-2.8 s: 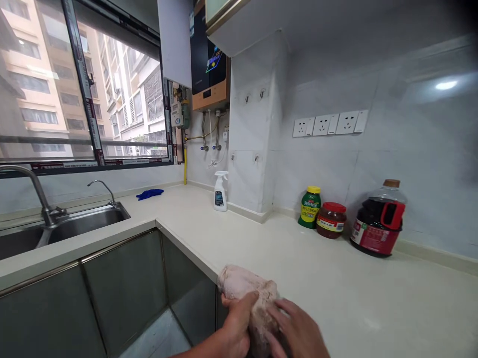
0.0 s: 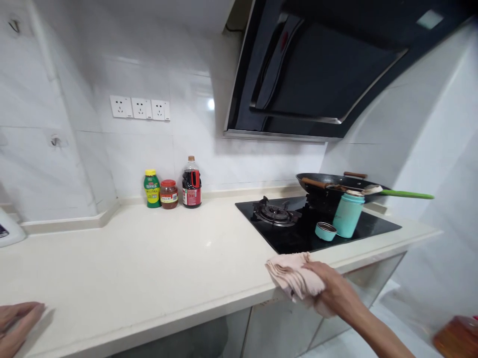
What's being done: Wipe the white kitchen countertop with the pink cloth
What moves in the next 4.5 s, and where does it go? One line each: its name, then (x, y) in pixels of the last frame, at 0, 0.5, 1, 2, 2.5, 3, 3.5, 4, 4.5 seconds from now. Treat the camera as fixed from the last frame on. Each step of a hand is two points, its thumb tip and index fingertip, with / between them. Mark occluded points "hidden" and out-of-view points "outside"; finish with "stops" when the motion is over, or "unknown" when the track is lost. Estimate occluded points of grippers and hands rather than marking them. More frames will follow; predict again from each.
pink cloth: (297, 278) (291, 265) (256, 269) (237, 272) (237, 224) (161, 239) (236, 238) (169, 258) (249, 264)
right hand: (320, 282)/(303, 268) (292, 272)/(290, 254) (252, 262)/(251, 254) (235, 278)/(230, 261) (228, 220)/(234, 216) (149, 243)/(154, 230) (229, 235)/(233, 227) (154, 261)/(160, 245) (241, 259)/(243, 247)

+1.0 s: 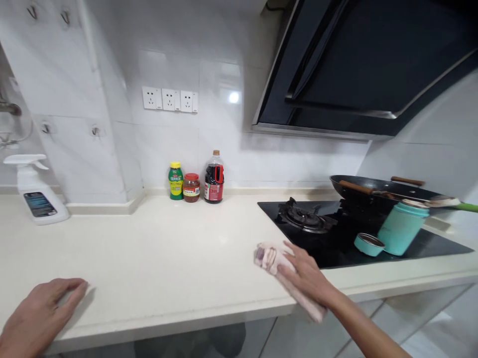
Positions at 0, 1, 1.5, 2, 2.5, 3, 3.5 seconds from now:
pink cloth: (284, 273) (263, 275) (259, 223) (183, 230) (259, 237) (192, 250) (275, 267)
right hand: (280, 266)/(277, 257) (261, 280)/(254, 262) (250, 218)/(256, 214) (173, 233)/(177, 220) (251, 234)/(255, 225) (178, 252)/(183, 236) (266, 261)/(267, 248)

